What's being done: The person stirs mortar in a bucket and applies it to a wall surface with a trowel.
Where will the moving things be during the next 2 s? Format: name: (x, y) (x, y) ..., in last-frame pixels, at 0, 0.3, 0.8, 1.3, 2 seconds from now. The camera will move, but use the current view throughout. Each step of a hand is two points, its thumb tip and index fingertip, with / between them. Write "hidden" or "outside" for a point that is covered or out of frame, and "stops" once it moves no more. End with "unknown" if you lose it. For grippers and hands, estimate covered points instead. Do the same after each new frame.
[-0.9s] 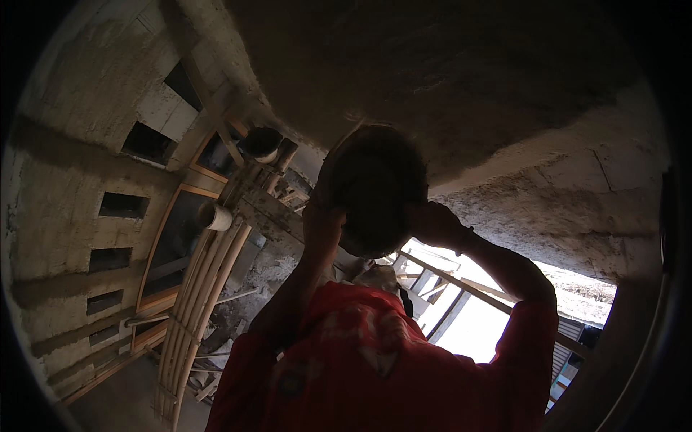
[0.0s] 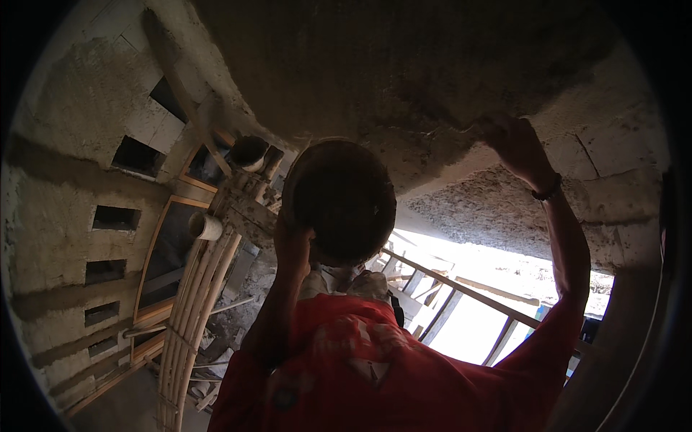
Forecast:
dark round mortar bucket: (338, 202) (343, 210) (373, 198) (340, 189) (392, 200)
metal masonry trowel: (449, 122) (449, 130) (404, 217) (426, 202) (439, 194)
left hand: (309, 229)/(300, 208) (318, 234)/(309, 207) (342, 222)/(334, 188) (310, 220)/(295, 189) (359, 225)/(350, 181)
right hand: (488, 137)/(486, 124) (495, 155)/(490, 132) (420, 232)/(417, 224) (495, 222)/(484, 178) (480, 212)/(470, 198)

